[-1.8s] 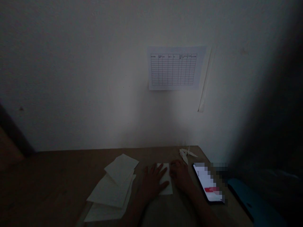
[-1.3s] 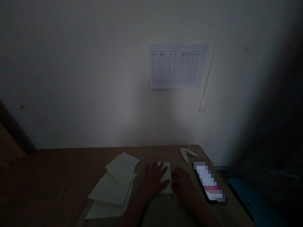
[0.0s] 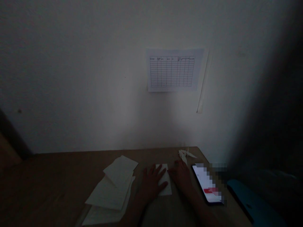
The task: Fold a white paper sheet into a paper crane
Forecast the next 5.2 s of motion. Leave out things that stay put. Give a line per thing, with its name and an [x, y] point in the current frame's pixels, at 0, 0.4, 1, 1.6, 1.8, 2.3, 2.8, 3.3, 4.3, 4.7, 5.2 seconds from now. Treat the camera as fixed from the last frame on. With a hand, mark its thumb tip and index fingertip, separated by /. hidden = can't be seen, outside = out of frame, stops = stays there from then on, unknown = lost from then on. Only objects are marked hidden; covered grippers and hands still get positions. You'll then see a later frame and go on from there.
left hand: [167, 184]/[166, 170] [166, 184]/[166, 170] [167, 184]/[166, 169] [167, 183]/[166, 170] [167, 182]/[166, 170] [166, 184]/[166, 169] [160, 184]/[164, 172] [161, 182]/[164, 176] [164, 188]/[165, 173] [162, 189]/[164, 173] [166, 186]/[165, 174]
right hand: [171, 171]/[169, 171] [170, 165]/[168, 165] [170, 168]/[167, 164] [173, 181]/[168, 170] [174, 187]/[168, 174] [174, 196]/[170, 175] [179, 182]/[173, 169] [176, 182]/[171, 180] [176, 175]/[176, 178] stops

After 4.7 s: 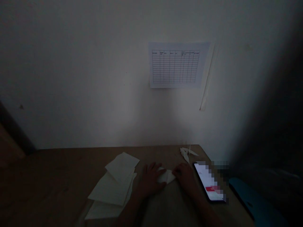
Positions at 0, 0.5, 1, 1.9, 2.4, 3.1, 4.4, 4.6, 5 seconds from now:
left hand: [163, 186]/[166, 170] [167, 183]/[166, 171] [167, 184]/[166, 170] [167, 184]/[168, 172] [169, 182]/[167, 170] [169, 181]/[167, 169] [166, 178]/[167, 169] stops
right hand: [175, 172]/[174, 172] [175, 172]/[175, 173] [175, 170]/[175, 172] [175, 170]/[174, 172] [174, 173]/[172, 169] [179, 171]/[177, 165] [181, 171]/[177, 167] [179, 171]/[177, 167] [174, 178]/[174, 167]

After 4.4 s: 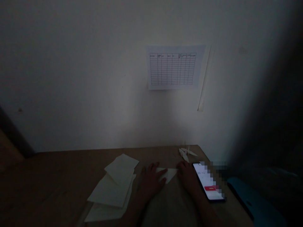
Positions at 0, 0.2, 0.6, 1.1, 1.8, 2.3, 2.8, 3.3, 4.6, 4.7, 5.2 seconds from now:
left hand: [165, 179]/[166, 170] [165, 180]/[166, 170] [166, 179]/[166, 170] [166, 179]/[166, 170] [169, 182]/[166, 170] [168, 182]/[166, 170] [168, 183]/[166, 170] [161, 176]/[161, 167] [166, 177]/[166, 172] [165, 175]/[164, 170] [156, 171]/[158, 161]
right hand: [180, 172]/[177, 168] [178, 172]/[176, 168] [174, 179]/[173, 168] [170, 183]/[171, 168] [175, 176]/[173, 168] [181, 170]/[174, 166] [181, 170]/[174, 167] [176, 175]/[170, 170] [173, 174]/[171, 173] [175, 170]/[172, 171] [178, 170]/[173, 167]

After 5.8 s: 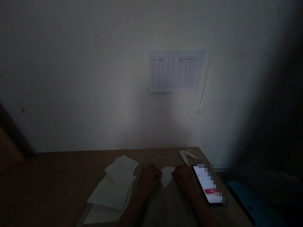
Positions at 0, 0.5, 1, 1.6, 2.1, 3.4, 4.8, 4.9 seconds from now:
left hand: [160, 175]/[162, 176] [164, 183]/[165, 171] [158, 175]/[162, 170] [161, 187]/[164, 172] [162, 181]/[162, 175] [160, 182]/[163, 175] [163, 182]/[162, 170] [162, 181]/[163, 169]
right hand: [176, 176]/[172, 175] [172, 182]/[168, 172] [170, 186]/[167, 175] [178, 180]/[170, 174] [179, 185]/[168, 176] [172, 172]/[171, 173] stops

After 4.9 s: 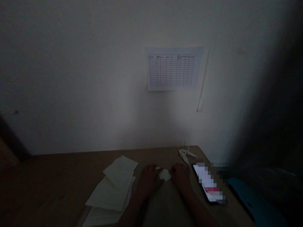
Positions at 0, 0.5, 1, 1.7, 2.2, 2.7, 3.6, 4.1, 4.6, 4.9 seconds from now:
right hand: [172, 170]/[172, 171] [171, 169]/[172, 171] [171, 169]/[171, 171] [171, 169]/[172, 170] [171, 169]/[172, 170] [168, 176]/[168, 176] [181, 172]/[173, 169] [182, 172]/[175, 170] [176, 171]/[173, 170] [176, 170]/[173, 170]

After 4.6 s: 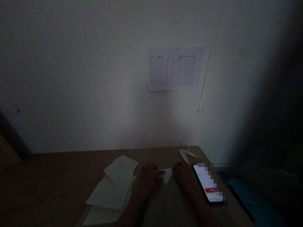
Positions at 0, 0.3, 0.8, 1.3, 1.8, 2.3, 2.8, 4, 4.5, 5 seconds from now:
right hand: [176, 171]/[173, 170] [175, 170]/[173, 169] [174, 172]/[173, 170] [169, 183]/[172, 170] [169, 180]/[172, 169] [175, 167]/[174, 167] [178, 165]/[176, 166] [169, 184]/[172, 170] [172, 177]/[174, 167] [178, 166]/[177, 165]

